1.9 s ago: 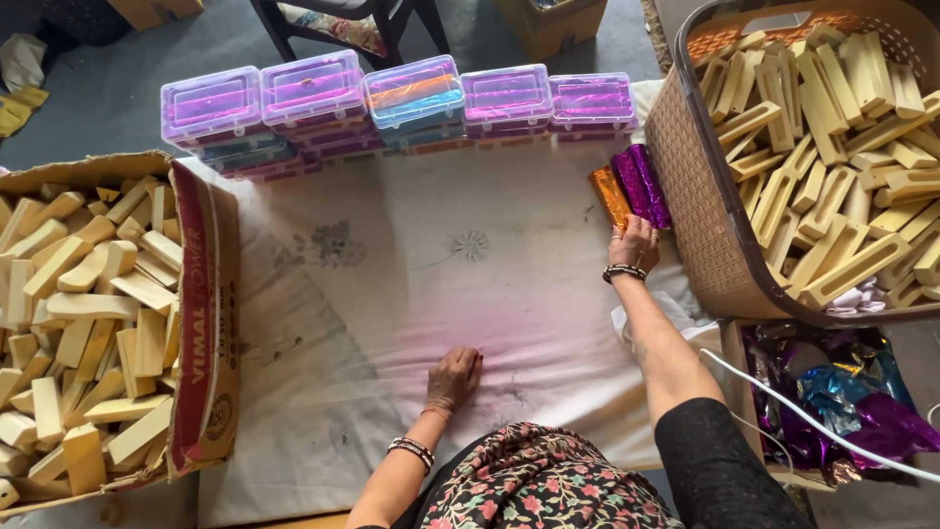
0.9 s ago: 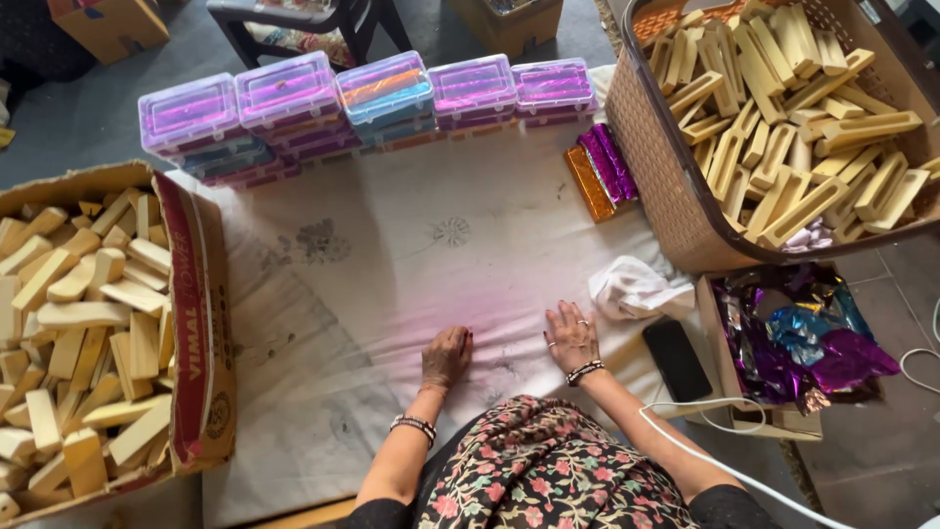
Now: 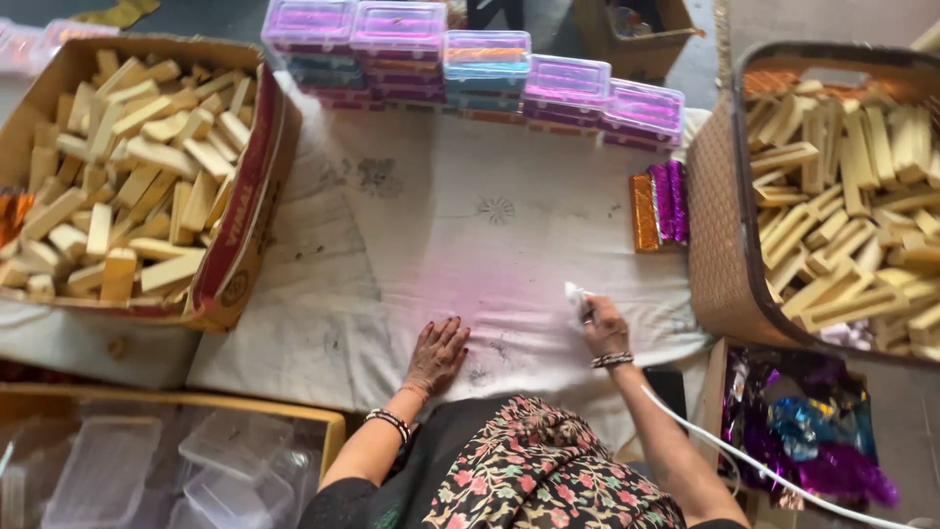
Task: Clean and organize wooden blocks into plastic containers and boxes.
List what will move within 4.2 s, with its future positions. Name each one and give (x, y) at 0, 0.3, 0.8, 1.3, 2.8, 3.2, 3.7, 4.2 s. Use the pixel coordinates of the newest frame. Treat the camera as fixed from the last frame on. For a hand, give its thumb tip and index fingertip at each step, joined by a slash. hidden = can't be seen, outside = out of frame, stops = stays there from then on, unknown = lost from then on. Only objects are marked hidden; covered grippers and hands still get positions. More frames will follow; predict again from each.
white wiping cloth: (579, 303) (563, 314) (564, 313) (570, 314) (566, 322) (563, 326) (568, 323) (589, 315)
empty clear plastic container: hidden outside outside outside (335, 349) (487, 290) (498, 289) (515, 310)
left hand: (463, 351)/(467, 328) (463, 350)/(465, 330) (454, 358)/(454, 328) (107, 516)/outside (309, 314)/(278, 282) (456, 317)/(445, 301) (487, 306)/(462, 267) (496, 334)/(469, 291)
right hand: (589, 311)/(586, 297) (557, 341)/(564, 318) (561, 339)/(568, 315) (567, 334)/(573, 310) (560, 344)/(569, 323) (556, 348)/(564, 326) (556, 347)/(562, 326) (588, 329)/(594, 311)

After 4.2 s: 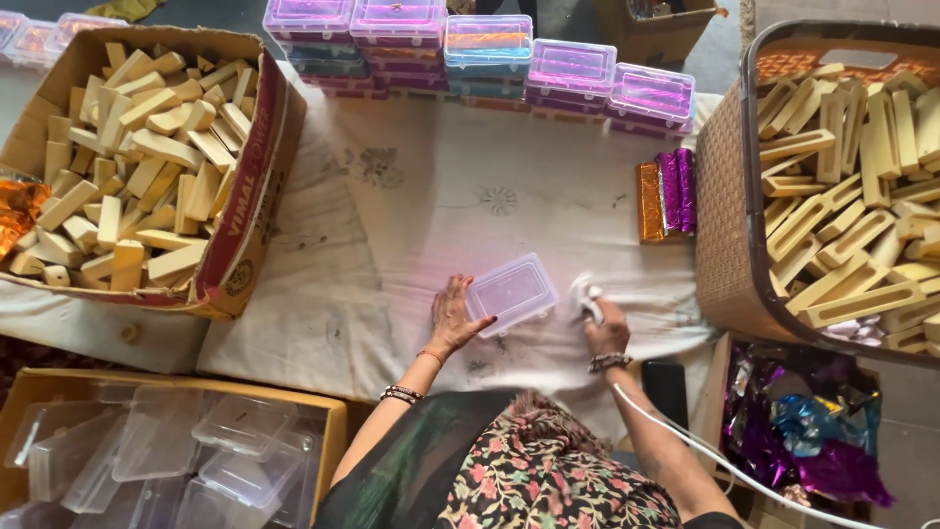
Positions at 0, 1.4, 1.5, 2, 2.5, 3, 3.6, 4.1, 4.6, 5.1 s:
white wiping cloth: (586, 298) (519, 262) (499, 259) (520, 260) (584, 252) (483, 274) (490, 276) (541, 252) (520, 259) (578, 283)
empty clear plastic container: (510, 294) (505, 294) (520, 285) (562, 279) (557, 296) (517, 294) (519, 294) (509, 294) (504, 293) (514, 295)
left hand: (494, 319)/(467, 276) (504, 339)/(481, 271) (507, 336)/(484, 274) (498, 327)/(487, 288) (500, 335)/(486, 280) (513, 353)/(487, 288) (491, 328)/(476, 277) stops
right hand: (588, 313)/(594, 296) (535, 278)/(529, 252) (513, 280)/(510, 256) (521, 278)/(530, 258) (580, 275)/(591, 256) (488, 307)/(491, 280) (483, 307)/(485, 281) (533, 276)/(546, 246) (506, 278)/(516, 257) (577, 294)/(582, 296)

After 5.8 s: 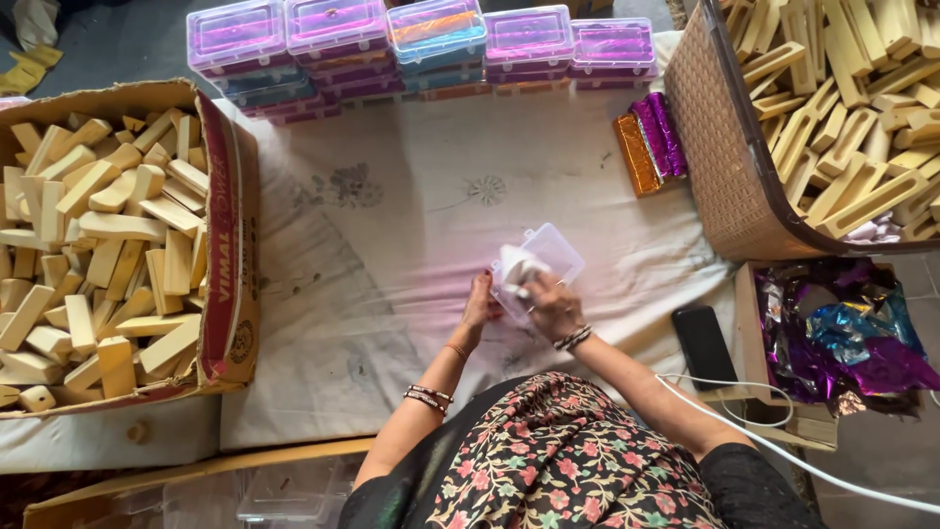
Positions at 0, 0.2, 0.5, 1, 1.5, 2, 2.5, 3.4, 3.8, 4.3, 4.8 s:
white wiping cloth: (519, 267) (500, 274) (509, 265) (497, 262) (505, 257) (527, 224) (488, 268) (500, 248) (544, 228) (550, 283) (580, 273)
empty clear plastic container: (536, 267) (529, 262) (530, 258) (528, 264) (528, 269) (525, 275) (521, 265) (518, 263) (519, 270) (513, 292) (540, 284)
left hand: (485, 274)/(493, 275) (492, 283)/(492, 286) (493, 281)/(493, 282) (493, 280)/(498, 292) (484, 278)/(497, 286) (478, 274)/(499, 284) (464, 276)/(491, 288) (467, 277)/(494, 287) (481, 280)/(487, 288) (497, 293)/(496, 285) (512, 288)/(503, 266)
right hand: (522, 287)/(528, 281) (505, 303)/(505, 284) (514, 283)/(509, 262) (501, 291)/(494, 257) (509, 290)/(508, 255) (521, 250)/(523, 218) (490, 300)/(485, 268) (499, 282)/(498, 249) (537, 252)/(549, 227) (548, 308)/(553, 292) (570, 298)/(577, 272)

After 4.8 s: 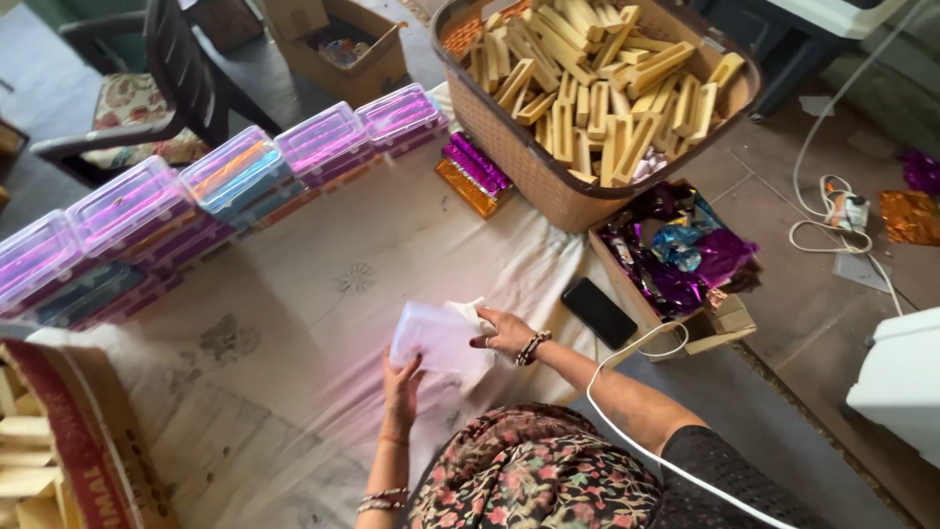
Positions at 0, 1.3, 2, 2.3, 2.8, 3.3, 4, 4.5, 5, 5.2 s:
white wiping cloth: (468, 312) (382, 358) (396, 350) (422, 294) (487, 302) (448, 315) (435, 318) (405, 343) (458, 304) (473, 296)
left hand: (418, 356)/(403, 340) (408, 364)/(404, 354) (381, 360)/(412, 359) (403, 358)/(409, 359) (404, 358)/(410, 358) (403, 357)/(407, 358) (402, 359)/(406, 360) (378, 361)/(411, 360) (410, 360)/(405, 353) (413, 358)/(396, 347)
right hand: (470, 339)/(467, 311) (409, 387)/(377, 371) (422, 395)/(394, 361) (422, 323)/(417, 293) (495, 330)/(495, 310) (448, 322)/(455, 309) (439, 325)/(414, 299) (410, 365)/(386, 329) (458, 303)/(467, 295) (472, 302)/(484, 298)

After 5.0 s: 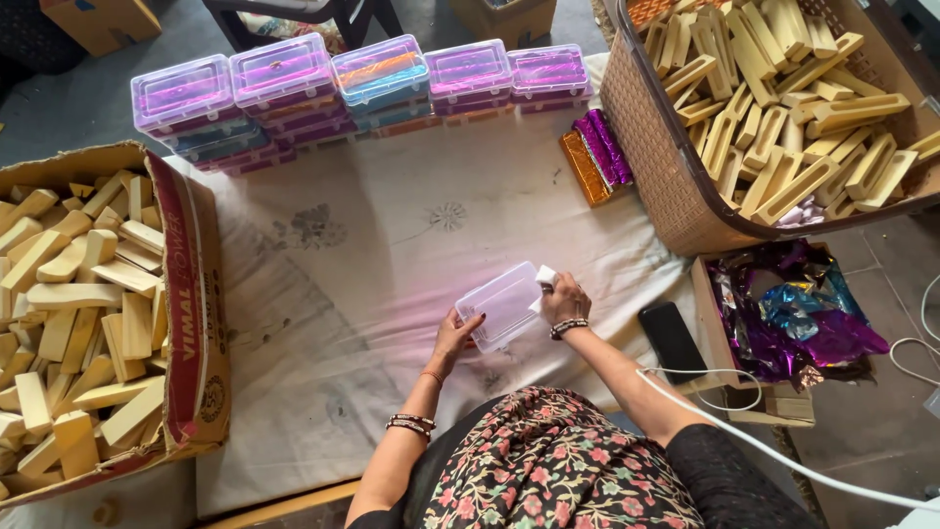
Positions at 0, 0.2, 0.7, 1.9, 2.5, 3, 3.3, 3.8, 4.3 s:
white wiping cloth: (543, 282) (560, 281) (492, 321) (563, 258) (495, 324) (504, 296) (516, 265) (509, 287) (477, 326)
empty clear plastic container: (502, 306) (505, 298) (526, 289) (528, 288) (501, 317) (507, 307) (494, 310) (502, 315) (514, 310)
left hand: (481, 316)/(477, 307) (488, 314)/(474, 298) (495, 325)/(495, 314) (505, 329)/(498, 298) (503, 330)/(487, 301) (506, 328)/(484, 298) (488, 311)/(458, 285) (483, 316)/(471, 297) (466, 309)/(469, 300)
right hand: (545, 281)/(555, 278) (557, 286)/(569, 287) (487, 311)/(482, 297) (555, 239)/(555, 235) (492, 316)/(485, 300) (497, 297)/(494, 285) (509, 265)/(505, 261) (518, 298)/(500, 265) (480, 345)/(470, 303)

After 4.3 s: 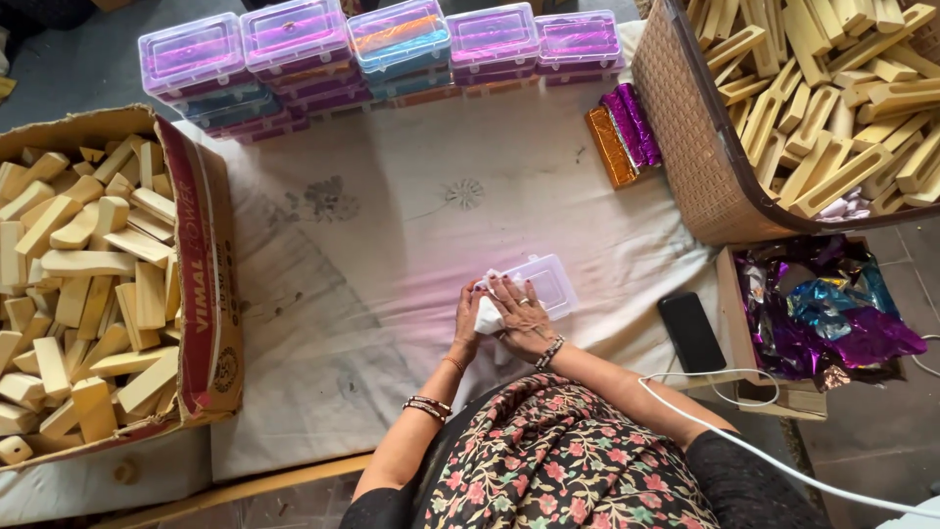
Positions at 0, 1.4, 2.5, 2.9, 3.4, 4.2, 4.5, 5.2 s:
white wiping cloth: (491, 307) (559, 284) (573, 262) (535, 296) (550, 254) (545, 276) (503, 319) (525, 295)
empty clear plastic container: (529, 292) (519, 304) (538, 303) (492, 270) (524, 295) (520, 302) (528, 301) (518, 301)
left hand: (479, 289)/(483, 280) (497, 298)/(484, 278) (529, 315)/(524, 294) (493, 289)/(484, 276) (501, 305)/(488, 281) (500, 312)/(492, 298) stops
right hand: (493, 327)/(485, 283) (558, 289)/(569, 268) (576, 246)/(556, 247) (523, 291)/(524, 280) (548, 261)/(553, 246) (547, 297)/(547, 253) (513, 331)/(501, 293) (540, 311)/(527, 269)

